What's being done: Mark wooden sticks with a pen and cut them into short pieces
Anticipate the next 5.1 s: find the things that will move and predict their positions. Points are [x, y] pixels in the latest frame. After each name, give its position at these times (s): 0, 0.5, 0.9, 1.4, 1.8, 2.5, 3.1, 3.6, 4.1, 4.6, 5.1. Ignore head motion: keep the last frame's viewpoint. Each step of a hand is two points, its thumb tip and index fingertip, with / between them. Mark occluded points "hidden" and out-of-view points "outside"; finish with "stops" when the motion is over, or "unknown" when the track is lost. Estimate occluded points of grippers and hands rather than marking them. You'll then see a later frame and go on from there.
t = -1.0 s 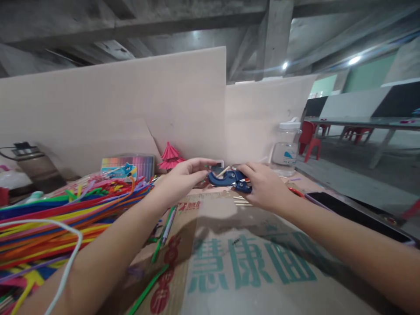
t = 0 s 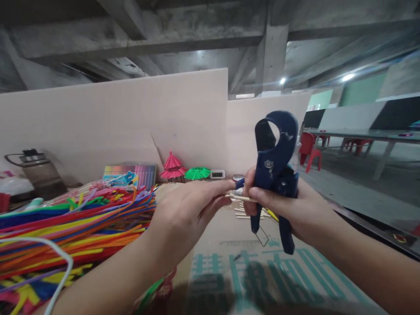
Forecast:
blue pipe cutter: [274, 171] [286, 163] [254, 177] [241, 195] [244, 197] [245, 205] [250, 209] [254, 209] [255, 214] [256, 213] [245, 194]
wooden stick: [241, 198] [241, 192] [221, 160] [247, 184] [254, 198] [259, 215] [264, 225] [265, 232] [271, 241] [271, 230] [245, 184]
left hand: [226, 198]/[229, 186] [219, 192]/[224, 181] [211, 181]/[215, 179] [221, 197]/[226, 205] [218, 198]/[230, 204] [217, 208]/[242, 218] [225, 208]/[229, 228] [237, 215]/[234, 235] [240, 217]/[236, 236] [248, 218]/[244, 239] [236, 201]/[236, 218]
right hand: [248, 187]/[247, 186] [254, 182]/[251, 179] [243, 184]/[242, 174] [250, 201]/[238, 184] [256, 199]/[244, 182] [265, 192]/[251, 180] [267, 192]/[255, 184] [268, 187]/[258, 182] [267, 191]/[258, 187] [267, 191]/[262, 191] [253, 198]/[251, 194]

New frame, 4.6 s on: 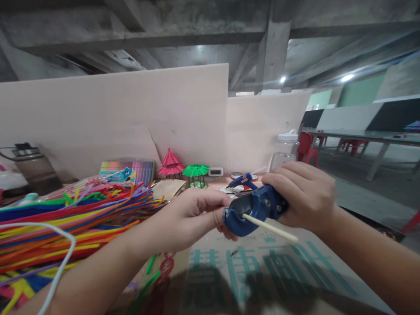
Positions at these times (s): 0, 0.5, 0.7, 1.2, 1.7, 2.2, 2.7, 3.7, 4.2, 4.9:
blue pipe cutter: [253, 210] [243, 192] [239, 190] [244, 197] [248, 193] [234, 187] [237, 178] [247, 178] [254, 210] [261, 206]
wooden stick: [268, 227] [243, 182] [238, 179] [249, 202] [253, 200] [225, 188] [224, 163] outside outside outside
short wooden stick piece: hidden hidden hidden hidden hidden hidden hidden [211, 205] [213, 210] [215, 216]
left hand: [245, 214]/[242, 234] [234, 198]/[234, 214] [232, 193]/[230, 207] [230, 199]/[229, 211] [240, 219]/[243, 196] [234, 202]/[227, 186] [227, 185]/[223, 185] [214, 210]/[210, 207] unknown
right hand: [265, 189]/[260, 188] [250, 195]/[248, 191] [245, 196]/[246, 192] [249, 194]/[244, 179] [254, 187]/[256, 183] [254, 180]/[254, 176] [255, 180]/[260, 180] [247, 189]/[250, 189] [262, 219]/[256, 206] [262, 217]/[258, 206]

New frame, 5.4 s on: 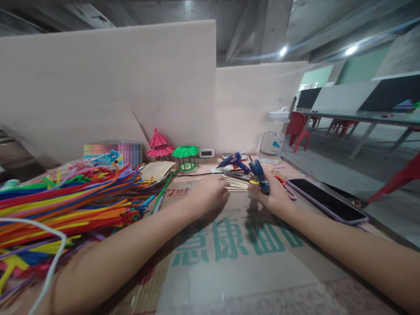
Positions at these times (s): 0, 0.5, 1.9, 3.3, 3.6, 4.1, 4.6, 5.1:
blue pipe cutter: [259, 176] [250, 177] [241, 204] [249, 224] [251, 231] [249, 228] [245, 220] [240, 200]
wooden stick: hidden hidden [239, 213] [256, 244] [265, 257] [261, 245] [248, 219] [239, 197]
right hand: [247, 185]/[249, 176] [245, 190]/[247, 176] [253, 197]/[249, 190] [251, 207]/[250, 196] [250, 207]/[251, 200] [256, 204]/[251, 201] [256, 206]/[256, 207] [250, 204]/[253, 206]

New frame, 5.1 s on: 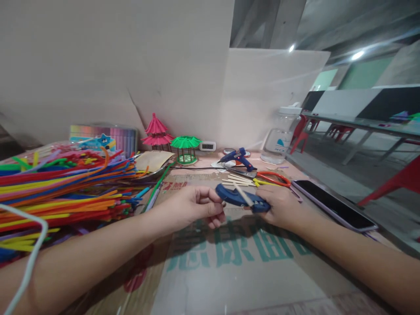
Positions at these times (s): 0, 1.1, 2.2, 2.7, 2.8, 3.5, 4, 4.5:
blue pipe cutter: [243, 199] [234, 226] [252, 174] [256, 174] [256, 175] [243, 198] [247, 200] [248, 207]
wooden stick: [243, 195] [265, 245] hidden hidden hidden hidden hidden hidden
wooden stick: hidden hidden hidden [234, 175] [234, 177] [241, 202] [245, 204] [253, 218]
left hand: [232, 208]/[220, 210] [210, 196]/[210, 193] unknown
right hand: [254, 204]/[257, 205] [254, 205]/[241, 193] [251, 185]/[250, 176] [253, 186]/[253, 174] [253, 187]/[253, 174] [255, 198]/[248, 182] [259, 199]/[252, 186] [258, 196]/[255, 187]

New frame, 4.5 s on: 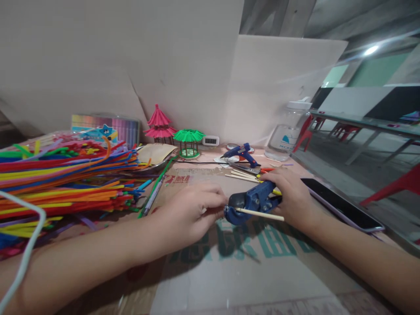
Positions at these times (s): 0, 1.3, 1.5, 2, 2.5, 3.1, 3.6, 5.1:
blue pipe cutter: [251, 202] [259, 219] [260, 221] [258, 221] [249, 208] [256, 185] [249, 193] [253, 181]
wooden stick: [259, 214] [272, 240] [273, 242] [269, 232] [253, 203] hidden hidden hidden
short wooden stick piece: hidden hidden hidden hidden hidden [226, 196] [219, 187] [219, 187]
left hand: [223, 207]/[223, 223] [231, 227]/[233, 241] [230, 229]/[234, 243] [234, 234]/[231, 249] [231, 219]/[230, 230] [229, 201]/[230, 201] [180, 173]/[182, 174] [193, 198]/[198, 200]
right hand: [262, 192]/[259, 182] [263, 195]/[262, 188] [264, 196]/[262, 190] [266, 198]/[263, 195] [265, 201]/[267, 203] [257, 190]/[261, 190] [264, 197]/[257, 193] [259, 189]/[258, 185]

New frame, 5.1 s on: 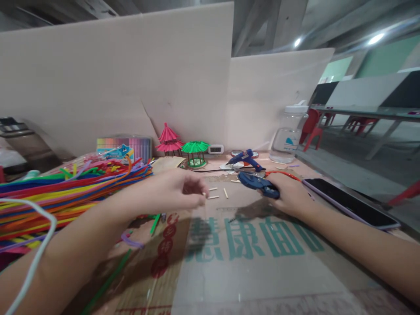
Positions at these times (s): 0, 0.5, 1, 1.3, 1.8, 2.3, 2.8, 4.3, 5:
blue pipe cutter: [259, 185] [259, 174] [264, 173] [276, 167] [265, 185] [262, 192] [256, 203] [281, 220] [278, 220]
long wooden stick: hidden hidden hidden [237, 157] [243, 168] [253, 173] [271, 212] [305, 272] [321, 253]
left hand: [203, 203]/[207, 205] [239, 186]/[239, 184] [237, 182]/[237, 182] [227, 178]/[225, 182] [232, 193]/[232, 196] [231, 190]/[230, 195] [233, 206]/[239, 213] [245, 229]/[253, 241] [247, 229]/[249, 242]
right hand: [265, 192]/[264, 188] [260, 185]/[259, 179] [261, 182]/[261, 177] [264, 177]/[265, 179] [257, 191]/[257, 180] [266, 197]/[258, 181] [264, 199]/[262, 188] [280, 186]/[288, 181] [287, 187]/[290, 187]

